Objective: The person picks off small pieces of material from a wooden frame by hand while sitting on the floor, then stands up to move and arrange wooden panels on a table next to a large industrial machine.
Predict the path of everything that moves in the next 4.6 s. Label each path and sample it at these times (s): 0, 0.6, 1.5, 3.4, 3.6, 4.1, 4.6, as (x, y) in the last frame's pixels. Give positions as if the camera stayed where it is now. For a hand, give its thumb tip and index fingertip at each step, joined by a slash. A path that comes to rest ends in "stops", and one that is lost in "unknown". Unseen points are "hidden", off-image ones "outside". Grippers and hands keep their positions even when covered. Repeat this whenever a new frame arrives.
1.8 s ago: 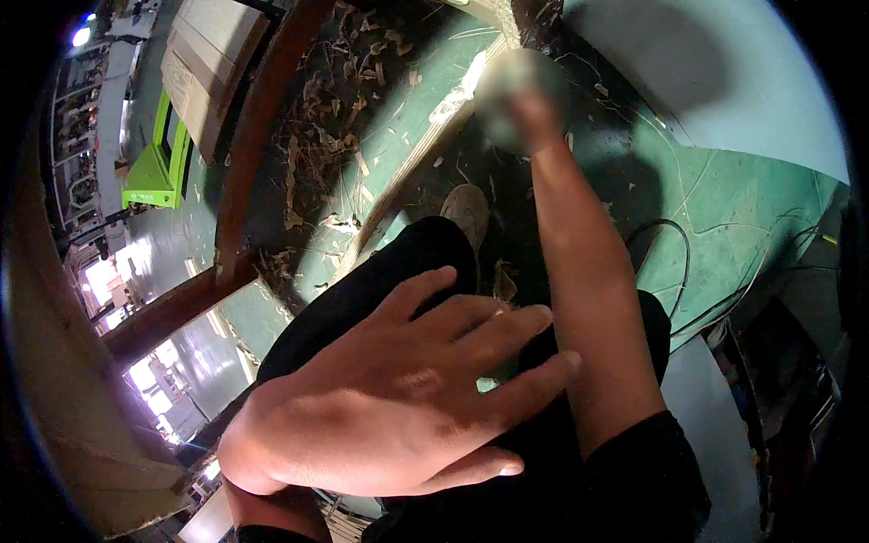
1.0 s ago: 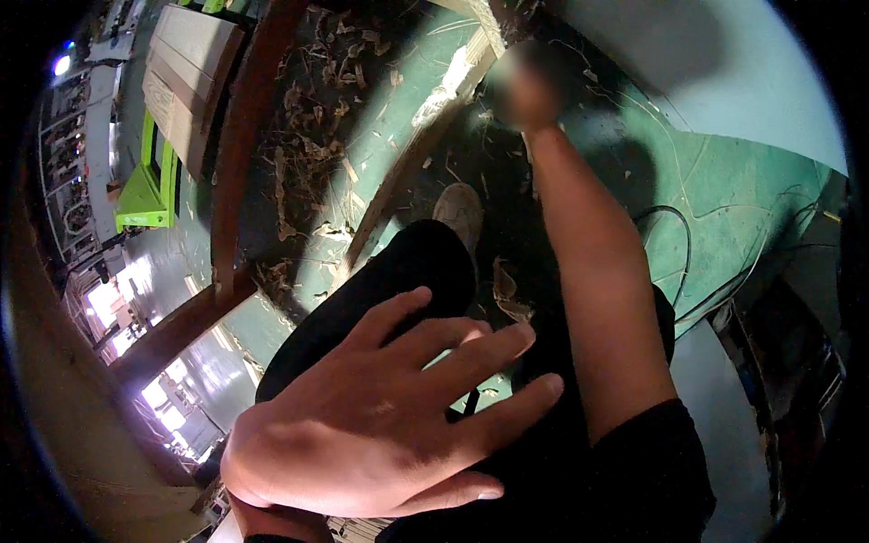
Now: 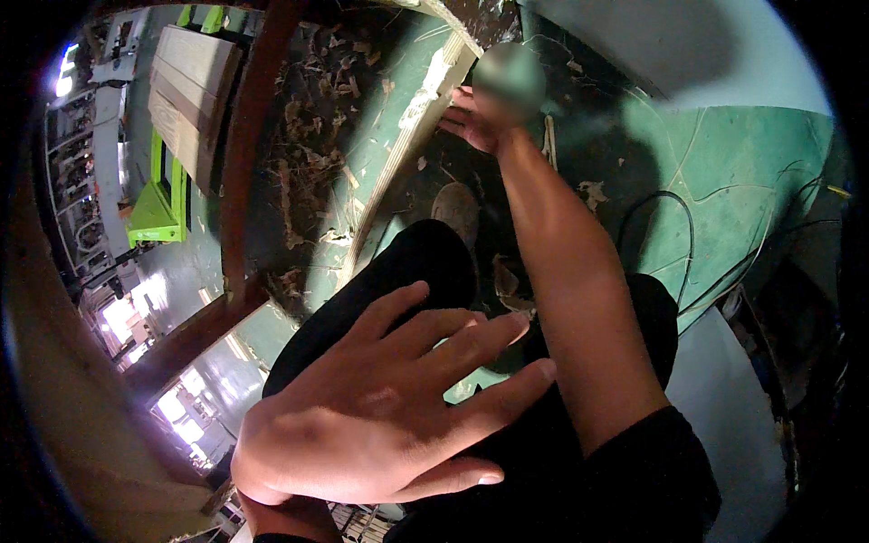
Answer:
left hand: (494, 475)/(546, 379) (497, 477)/(547, 385) (456, 87)/(439, 46) (442, 43)/(423, 56) (444, 45)/(426, 58) (446, 40)/(438, 55) (453, 37)/(451, 56)
right hand: (454, 92)/(448, 89) (449, 93)/(451, 93) (499, 108)/(503, 103) (544, 110)/(547, 107) (508, 107)/(512, 103) (445, 50)/(449, 83) (454, 52)/(459, 66)

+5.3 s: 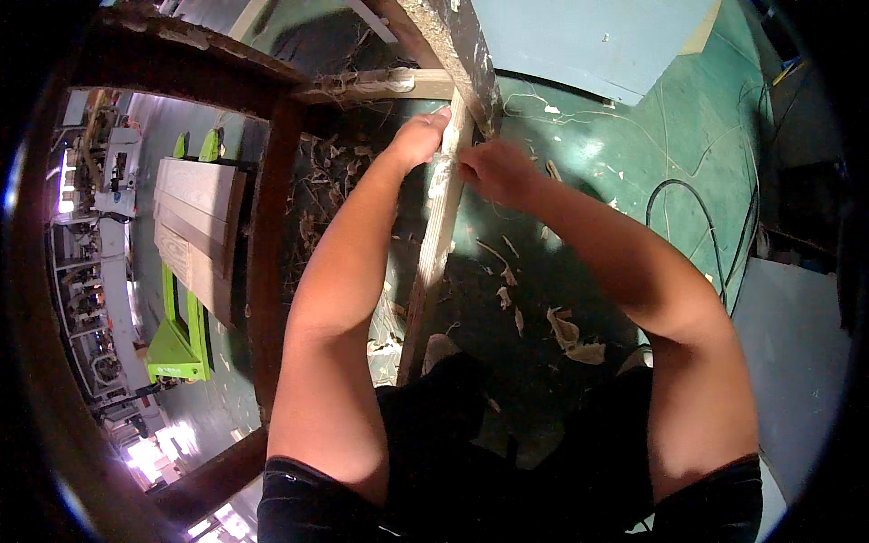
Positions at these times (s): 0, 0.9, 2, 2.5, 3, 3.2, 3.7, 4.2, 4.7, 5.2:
strip of dried cream-colored glue: (444, 149) (444, 149) (444, 149) (444, 149) (448, 134) (448, 136) (446, 139) (448, 135) (423, 130) (438, 137)
left hand: (446, 111)/(449, 137) (438, 120)/(446, 139) (436, 162)/(442, 149) (453, 168)/(427, 157) (448, 155)/(434, 157) (443, 153)/(429, 159) (439, 155)/(421, 151) (456, 154)/(437, 137) (422, 134)/(419, 145) (450, 163)/(443, 169)
right hand: (464, 170)/(469, 165) (438, 156)/(456, 171) (428, 154)/(442, 163) (469, 146)/(475, 150) (458, 150)/(456, 134) (457, 149)/(449, 131) (455, 148)/(448, 125) (449, 136)/(458, 126) (437, 138)/(457, 144) (444, 133)/(454, 148)

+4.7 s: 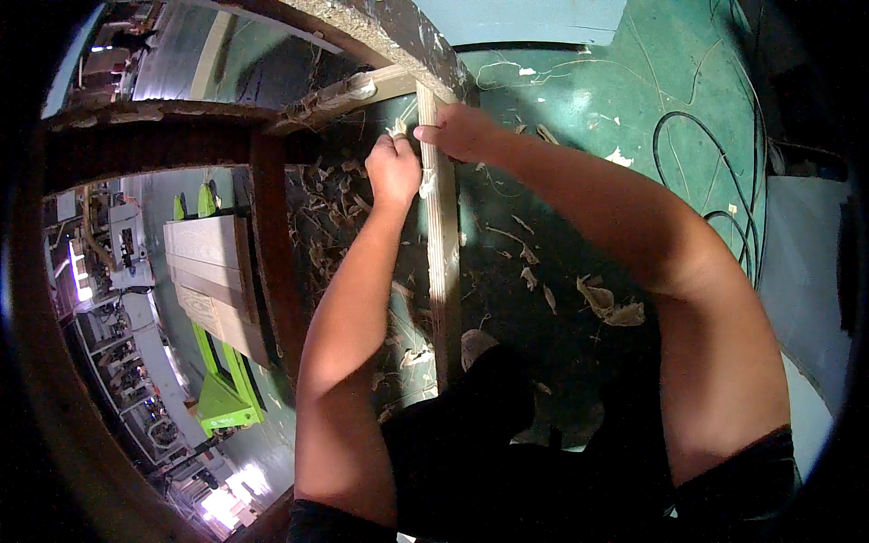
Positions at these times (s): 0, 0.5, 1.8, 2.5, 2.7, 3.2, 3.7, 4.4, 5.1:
strip of dried cream-colored glue: (401, 129) (413, 134) (402, 148) (401, 156) stops
left hand: (400, 132)/(402, 144) (437, 154)/(433, 162) (421, 152)/(425, 157) (417, 150)/(421, 154) (417, 151)/(420, 159) (417, 154)/(421, 155) (416, 149)/(421, 156) (410, 145)/(421, 154) (401, 141)/(420, 150)
right hand: (416, 133)/(439, 133) (423, 126)/(439, 138) (433, 166)/(442, 163) (442, 173)/(446, 167) (435, 174)/(446, 167) (441, 166)/(429, 164) (433, 168)/(441, 171) (447, 178)/(427, 182) (427, 176)/(433, 176)

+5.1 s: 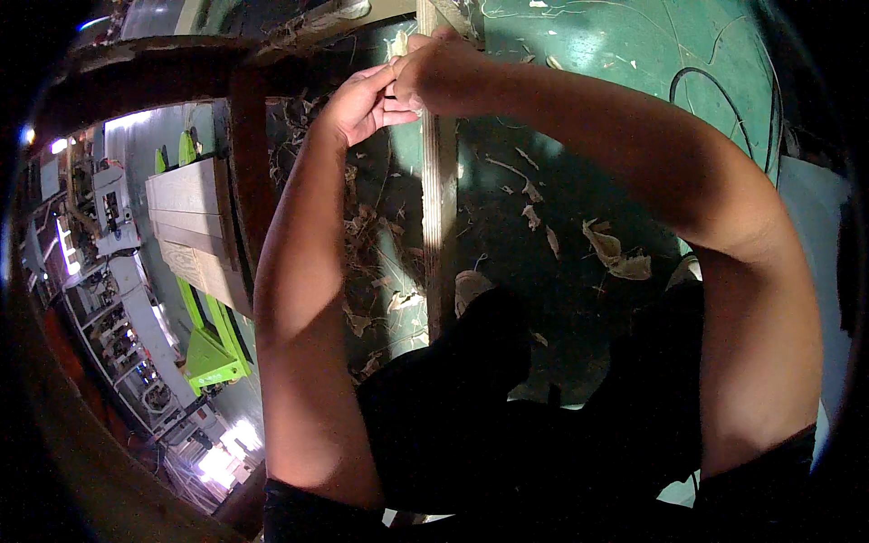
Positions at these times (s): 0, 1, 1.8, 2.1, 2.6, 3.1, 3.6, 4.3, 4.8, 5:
strip of dried cream-colored glue: (398, 46) (399, 49) (415, 40) (409, 34) (387, 55) (362, 80) (330, 110) (465, 46) (508, 132) (525, 161)
left hand: (396, 59)/(416, 69) (438, 116)/(434, 100) (426, 102)/(414, 107) (399, 87)/(384, 89) (398, 91)/(412, 78) (411, 83)/(420, 71) (387, 80)/(403, 73) (403, 76)/(403, 69) (418, 95)/(414, 103) (420, 80)/(415, 95)
right hand: (424, 96)/(430, 96) (419, 55)/(407, 49) (418, 66)/(431, 59) (409, 62)/(409, 56) (386, 82)/(403, 73) (384, 80)/(394, 73) (340, 105)/(346, 91) (414, 6)/outside (516, 134)/(518, 126) (493, 112)/(493, 105)

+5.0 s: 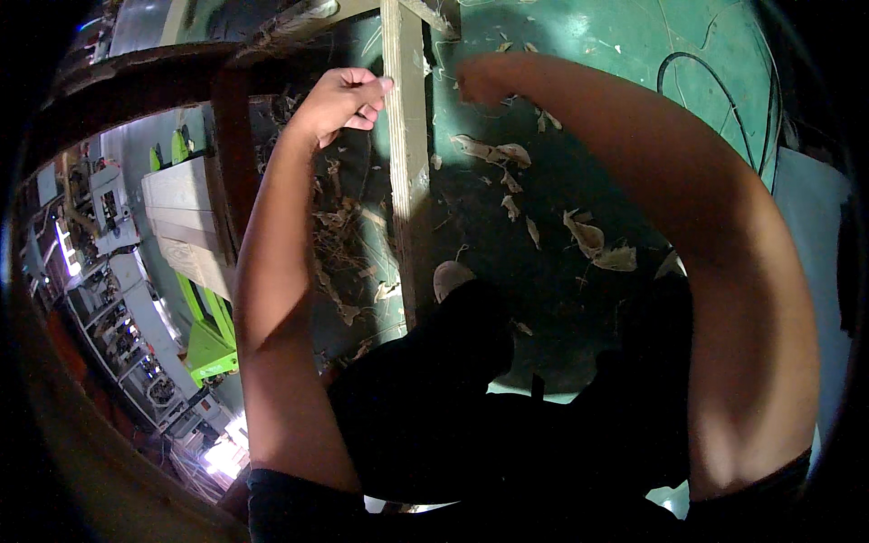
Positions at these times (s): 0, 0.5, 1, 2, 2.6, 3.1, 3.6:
left hand: (384, 81)/(382, 96) (371, 112)/(392, 127) (377, 219)/(391, 206) (429, 394)/(433, 392) (423, 389)/(441, 376) (426, 387)/(443, 391) (430, 391)/(452, 392)
right hand: (469, 104)/(471, 97) (407, 55)/(409, 81) (426, 50)/(417, 70) (467, 49)/(443, 61) unknown

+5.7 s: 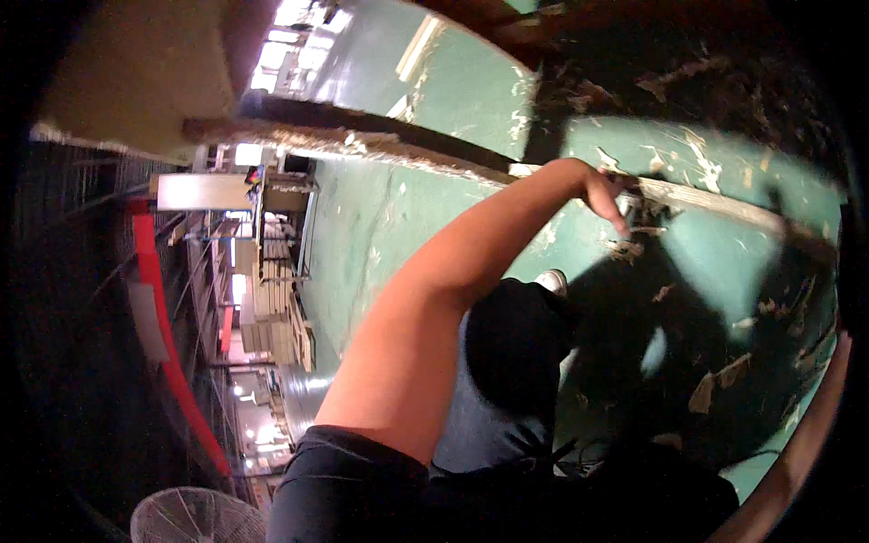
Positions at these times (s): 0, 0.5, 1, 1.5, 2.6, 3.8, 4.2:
left hand: (626, 238)/(625, 180) (660, 245)/(657, 211) (657, 240)/(659, 220) (658, 213)/(655, 198) (398, 153)/(420, 113) (402, 153)/(445, 128) (413, 150)/(450, 130)

